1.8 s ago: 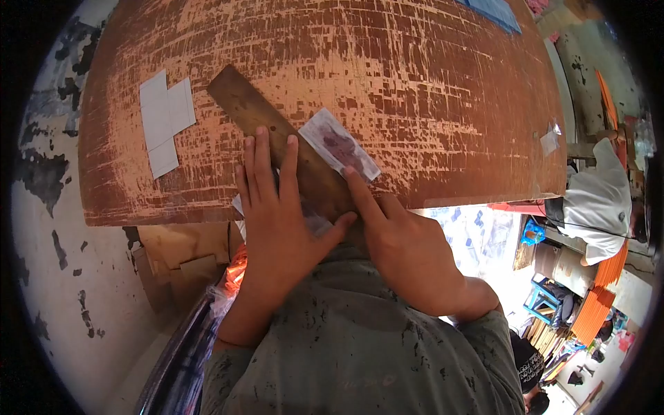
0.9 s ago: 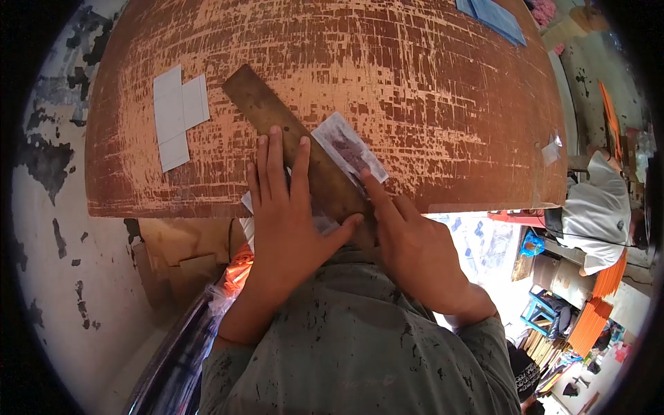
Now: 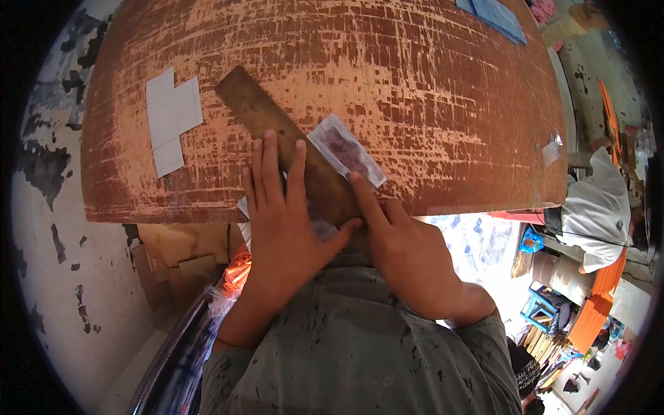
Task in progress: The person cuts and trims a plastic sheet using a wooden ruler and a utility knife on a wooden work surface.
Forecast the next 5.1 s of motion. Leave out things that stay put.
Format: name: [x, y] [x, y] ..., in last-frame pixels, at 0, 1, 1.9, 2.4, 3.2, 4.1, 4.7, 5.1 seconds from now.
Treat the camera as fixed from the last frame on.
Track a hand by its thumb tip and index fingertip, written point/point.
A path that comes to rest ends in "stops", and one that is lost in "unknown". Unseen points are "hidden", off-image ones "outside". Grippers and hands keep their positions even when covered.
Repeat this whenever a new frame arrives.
right hand: [377, 231]/[361, 177] [376, 237]/[369, 176] [383, 247]/[369, 190] [398, 258]/[387, 202] [374, 229]/[362, 176] [390, 250]/[378, 194] [389, 234]/[373, 177] [387, 239]/[370, 183]

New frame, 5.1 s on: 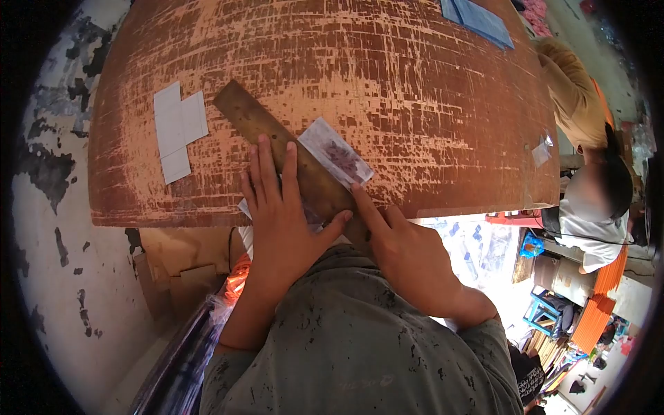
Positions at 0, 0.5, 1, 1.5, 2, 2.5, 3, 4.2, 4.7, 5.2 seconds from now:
long brown ruler: [311, 182] [314, 183] [318, 187] [316, 187] [390, 137] [364, 152] [300, 205] stops
translucent plastic sheet stack: [309, 179] [309, 179] [309, 179] [309, 179] [307, 182] [316, 158] stops
red utility knife: hidden hidden [415, 248] [414, 252] [470, 230] [464, 246] [421, 266] [424, 263] [429, 255] [427, 258]
left hand: [342, 213]/[286, 142] [343, 214]/[288, 145] [340, 216]/[291, 143] [337, 226]/[286, 149] [316, 236]/[283, 176] [322, 206]/[282, 150] [314, 239]/[297, 202] [324, 236]/[307, 205] [333, 229]/[299, 198] [331, 228]/[300, 198]
right hand: [379, 241]/[361, 188] [383, 246]/[370, 196] [396, 251]/[409, 238] [382, 257]/[399, 255] [436, 227]/[452, 234] [426, 244]/[446, 248] [385, 270]/[404, 261] [389, 270]/[407, 262] [396, 264]/[414, 252] [395, 267]/[410, 258]

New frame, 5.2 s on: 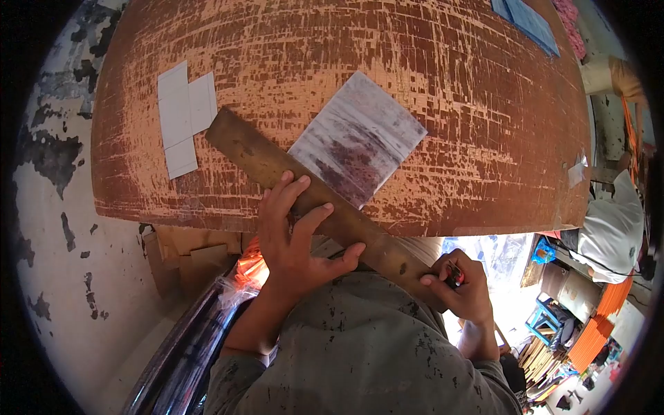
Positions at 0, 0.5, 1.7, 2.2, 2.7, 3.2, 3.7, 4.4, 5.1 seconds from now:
red utility knife: [454, 276] [454, 275] [410, 242] [369, 215] [367, 215] [362, 220] [389, 241] [366, 216] [363, 219]
left hand: [359, 240]/[327, 207] [363, 243]/[326, 204] [358, 239]/[309, 177] [354, 241]/[288, 167] stops
right hand: [420, 282]/[436, 273] [421, 282]/[437, 273] [400, 250]/[404, 230] [370, 226]/[384, 221] [369, 226]/[384, 220] [364, 234]/[382, 226] [399, 253]/[409, 246] [364, 224]/[384, 222] [361, 227]/[383, 225]

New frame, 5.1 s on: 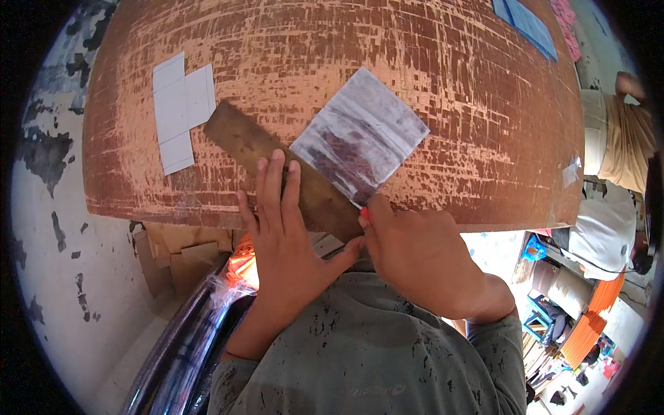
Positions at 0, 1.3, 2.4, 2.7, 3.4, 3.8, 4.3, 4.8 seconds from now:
long brown ruler: [322, 203] hidden [319, 204] [328, 203] [338, 215] [334, 220] [481, 145] [404, 154]
translucent plastic sheet stack: [349, 148] [349, 148] [349, 148] [349, 148] [349, 148] [349, 148] [344, 151] [303, 145]
red utility knife: [365, 216] [392, 238] [362, 214] [378, 227] [442, 253] [432, 273] [515, 267] [486, 266]
right hand: [364, 225]/[385, 222] [394, 247]/[412, 246] [360, 222]/[381, 219] [387, 242]/[398, 234] [430, 259]/[443, 255] [402, 286]/[422, 279] [484, 250]/[497, 260] [447, 257]/[465, 263]

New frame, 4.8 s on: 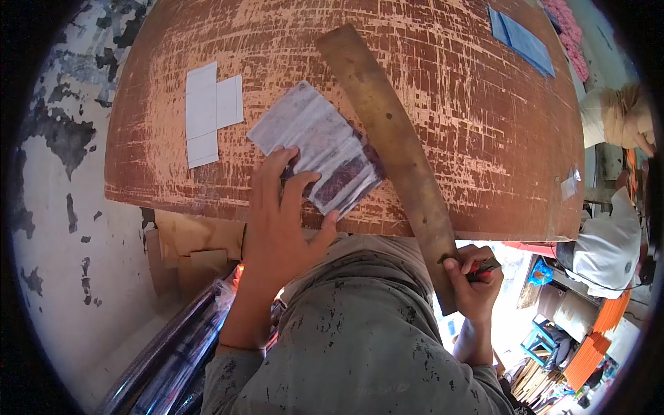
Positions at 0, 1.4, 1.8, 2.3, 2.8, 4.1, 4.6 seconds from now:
long brown ruler: [407, 166] [327, 182] stops
red utility knife: [481, 271] [421, 266] [418, 266] [419, 262] [427, 252] [433, 248] [433, 248]
left hand: [325, 212]/[311, 174] [316, 174]/[291, 117] [321, 178]/[286, 118] [332, 195]/[287, 118] [335, 193]/[286, 118] [330, 197]/[288, 117] [330, 197]/[290, 117]
right hand: [444, 262]/[461, 268] [390, 264]/[398, 259] [390, 265]/[397, 261] [388, 263]/[397, 259] [386, 258]/[410, 261] [391, 252]/[417, 258] [391, 252]/[417, 258]

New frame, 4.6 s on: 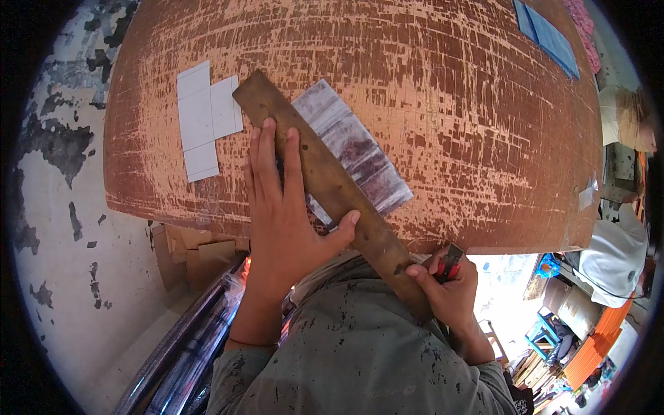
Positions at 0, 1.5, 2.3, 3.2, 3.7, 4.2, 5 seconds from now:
red utility knife: [449, 265] [394, 223] [383, 226] [412, 256] [389, 224] [390, 223] [383, 225]
right hand: [406, 268]/[433, 274] [392, 235]/[403, 226] [388, 245]/[399, 233] [416, 270]/[426, 264] [389, 237]/[400, 230] [387, 237]/[400, 229] [385, 243]/[398, 232]

